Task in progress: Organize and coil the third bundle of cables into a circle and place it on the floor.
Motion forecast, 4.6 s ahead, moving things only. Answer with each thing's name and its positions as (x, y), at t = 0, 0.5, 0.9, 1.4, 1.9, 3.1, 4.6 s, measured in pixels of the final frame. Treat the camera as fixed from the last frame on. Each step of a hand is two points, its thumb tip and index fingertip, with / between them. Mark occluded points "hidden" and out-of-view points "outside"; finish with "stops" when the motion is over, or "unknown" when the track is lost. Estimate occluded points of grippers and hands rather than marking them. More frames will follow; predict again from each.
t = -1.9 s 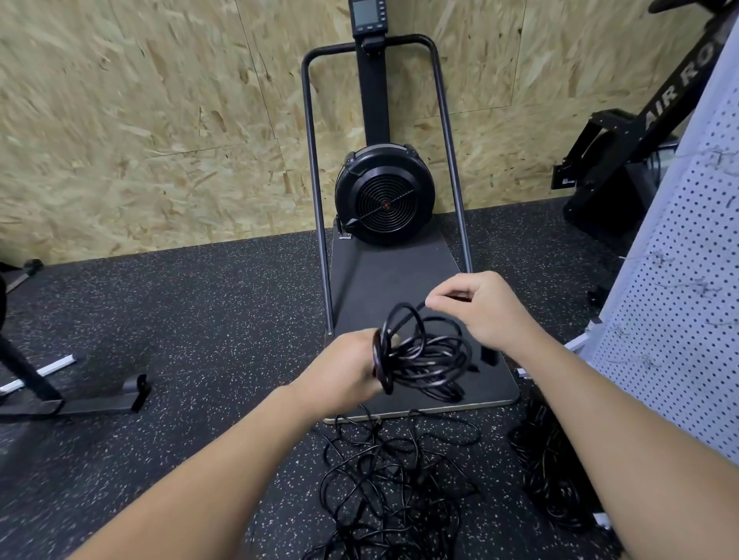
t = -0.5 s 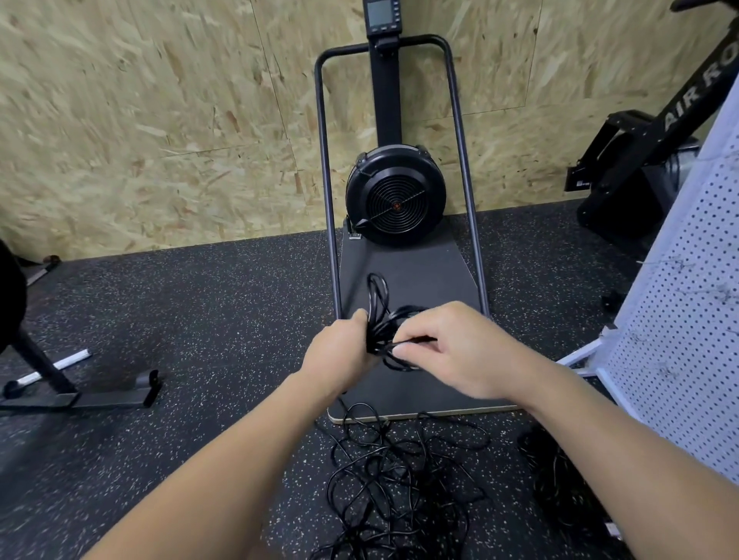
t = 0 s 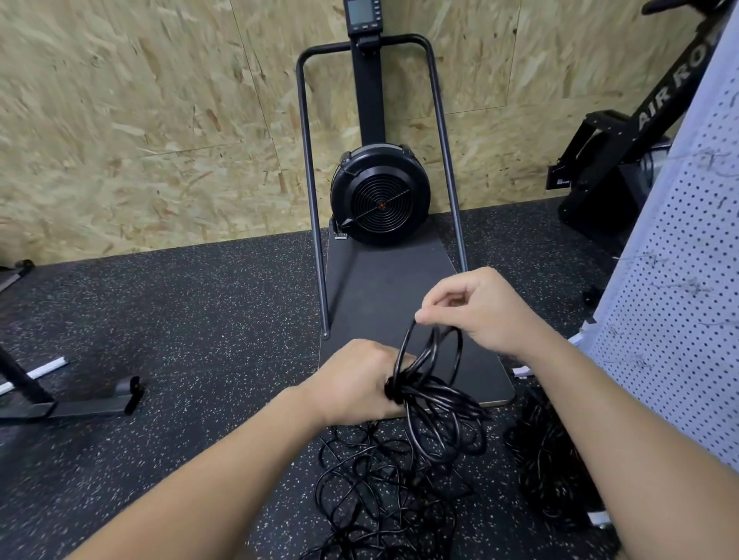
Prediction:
coiled black power cable: (430, 395) (393, 311) (368, 304) (383, 307) (388, 311) (376, 327) (392, 345)
left hand: (412, 391)/(396, 385) (401, 333)/(384, 298) (385, 312)/(377, 317) (404, 336)/(383, 312) (387, 313)/(386, 315) (385, 326)/(400, 317) (389, 310)/(406, 351)
right hand: (421, 318)/(429, 320) (418, 322)/(415, 335) (400, 341)/(395, 333) (418, 267)/(405, 287) (423, 325)/(419, 307) (417, 306)/(404, 293) (420, 319)/(411, 314)

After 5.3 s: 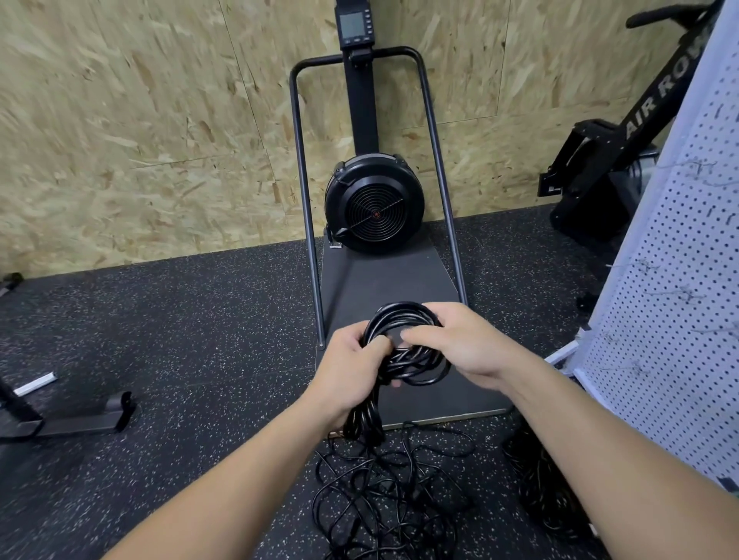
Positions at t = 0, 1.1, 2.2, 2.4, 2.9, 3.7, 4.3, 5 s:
coiled black power cable: (393, 358) (397, 357) (395, 358) (391, 358) (387, 365) (422, 376) (426, 389) (427, 379)
left hand: (391, 343)/(405, 344) (391, 349)/(408, 327) (405, 338)/(414, 340) (400, 333)/(417, 337) (394, 327)/(411, 340) (435, 401)/(424, 385) (433, 424)/(422, 424) (451, 402)/(426, 421)
right hand: (409, 340)/(402, 342) (423, 356)/(405, 329) (416, 321)/(416, 325) (425, 319)/(418, 280) (424, 331)/(410, 325) (482, 262)/(483, 284) (475, 257)/(466, 265) (427, 301)/(424, 320)

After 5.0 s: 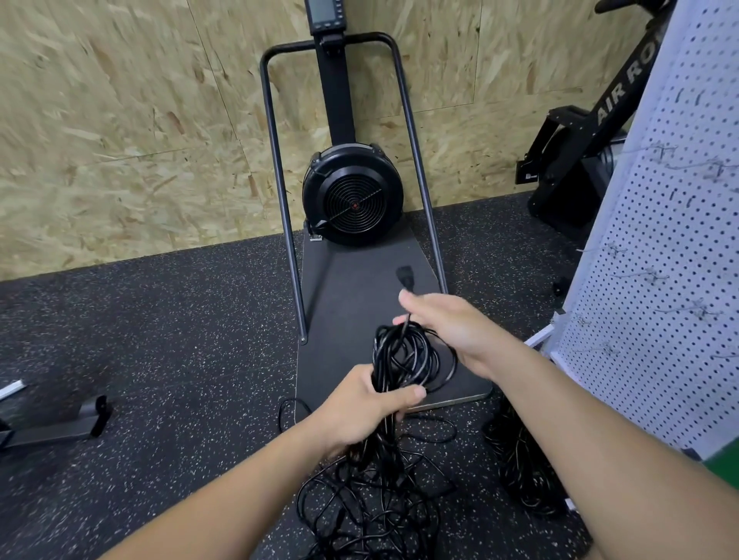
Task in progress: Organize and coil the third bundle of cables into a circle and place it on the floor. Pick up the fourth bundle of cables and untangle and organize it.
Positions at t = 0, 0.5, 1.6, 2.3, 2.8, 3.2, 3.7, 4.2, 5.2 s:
coiled black power cable: (400, 369) (405, 365) (435, 362) (548, 416) (550, 421) (556, 425) (529, 455) stops
tangled black cable bundle: (369, 503) (369, 503) (369, 503) (369, 503) (369, 503) (369, 503) (369, 503) (369, 503) (355, 526)
left hand: (424, 392)/(400, 411) (431, 404)/(393, 390) (462, 380)/(452, 381) (547, 437)/(543, 415) (541, 434)/(531, 408) (554, 432)/(536, 410) (507, 373)/(511, 378) (380, 440)/(382, 449) (364, 364)/(369, 375)
right hand: (399, 291)/(398, 311) (423, 290)/(405, 314) (440, 272)/(430, 301) (565, 381)/(561, 394) (574, 387)/(571, 403) (576, 389)/(586, 393) (514, 357)/(511, 367) (398, 466)/(401, 459) (389, 397)/(392, 406)

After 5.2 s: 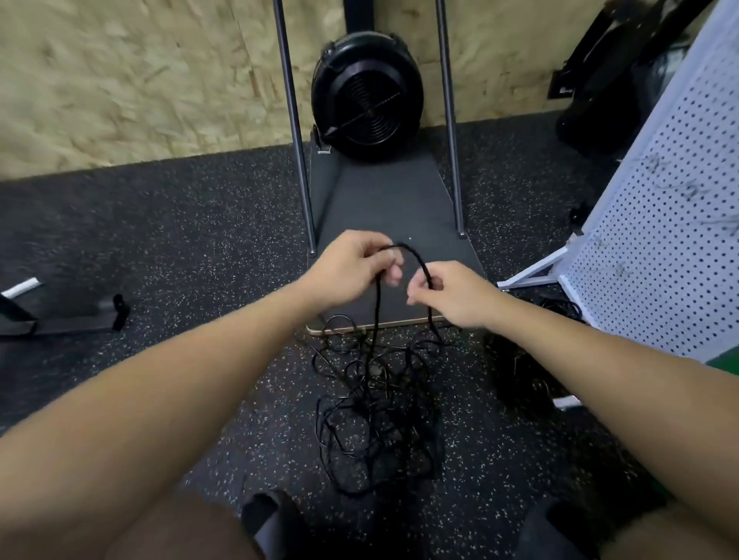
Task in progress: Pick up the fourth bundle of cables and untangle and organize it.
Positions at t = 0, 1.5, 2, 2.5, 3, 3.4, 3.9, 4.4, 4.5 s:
tangled black cable bundle: (379, 390) (381, 376) (386, 380) (377, 371) (379, 373) (381, 372) (372, 373) (375, 368) (377, 366)
left hand: (387, 257)/(391, 268) (387, 179)/(394, 196) (392, 250)/(403, 263) (353, 201)/(371, 208) (405, 254)/(391, 264) (382, 190)/(387, 211) (365, 242)/(385, 217) (375, 199)/(379, 214) (374, 192)/(377, 208)
right hand: (409, 291)/(412, 299) (397, 263)/(394, 281) (413, 181)/(402, 199) (400, 267)/(397, 281) (402, 209)/(396, 224) (392, 251)/(400, 254) (399, 212)/(385, 217) (403, 222)/(392, 241) (398, 256)/(391, 256)

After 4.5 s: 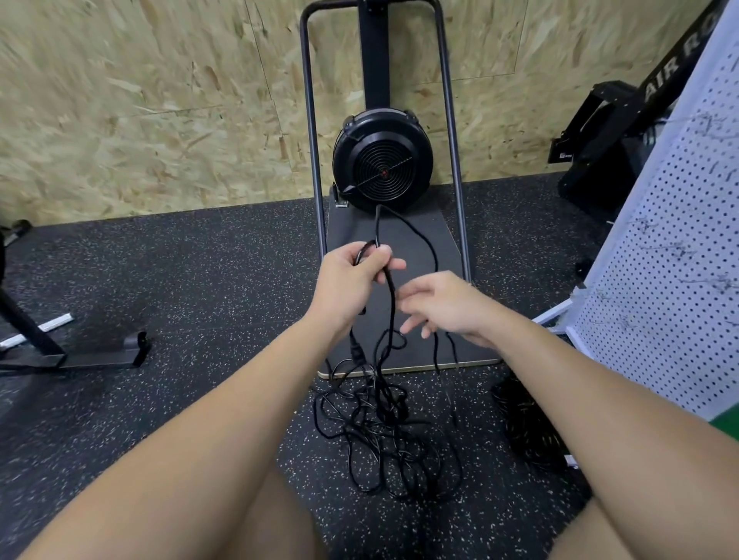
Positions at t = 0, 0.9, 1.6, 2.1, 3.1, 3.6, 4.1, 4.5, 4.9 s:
tangled black cable bundle: (383, 409) (383, 397) (380, 385) (373, 382) (370, 394) (376, 396) (392, 399) (381, 385) (378, 384)
left hand: (384, 249)/(387, 262) (399, 294)/(401, 303) (373, 258)/(381, 270) (344, 245)/(353, 256) (363, 234)/(367, 250) (368, 279)/(376, 265) (406, 329)/(399, 309) (353, 310)/(351, 309) (284, 323)/(284, 313)
right hand: (405, 305)/(399, 304) (404, 259)/(405, 278) (386, 318)/(390, 316) (411, 334)/(414, 350) (377, 335)/(375, 304) (396, 273)/(390, 288) (421, 239)/(412, 252) (435, 254)/(437, 257) (474, 236)/(460, 242)

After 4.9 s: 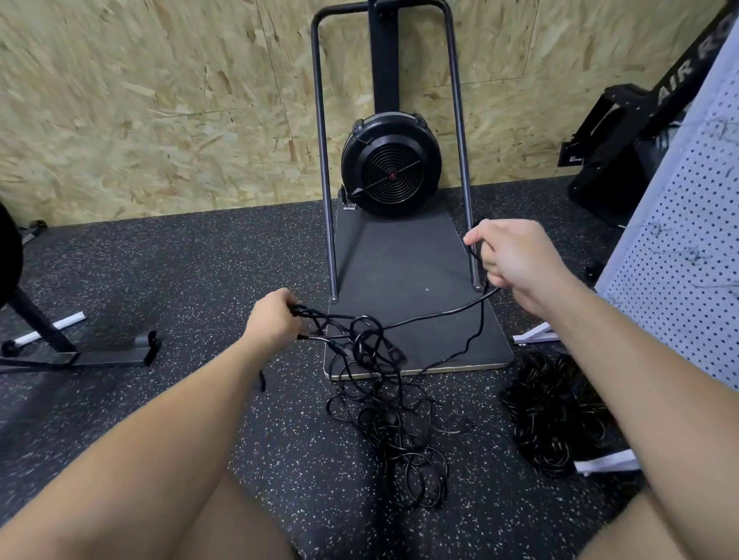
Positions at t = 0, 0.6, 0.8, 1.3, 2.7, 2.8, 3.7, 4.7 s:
tangled black cable bundle: (386, 386) (400, 414) (395, 415) (392, 400) (393, 400) (391, 400) (390, 404) (395, 398)
left hand: (293, 323)/(293, 313) (404, 310)/(409, 294) (425, 301)/(428, 311) (407, 258)/(416, 266) (364, 252)/(358, 277) (364, 248)/(356, 272) (389, 272)/(400, 285) (407, 299)/(405, 312)
right hand: (484, 239)/(469, 245) (421, 239)/(406, 247) (416, 244)/(402, 247) (417, 307)/(406, 306) (440, 350)/(427, 344) (428, 324)/(410, 319) (417, 275)/(411, 267) (403, 249)/(395, 259)

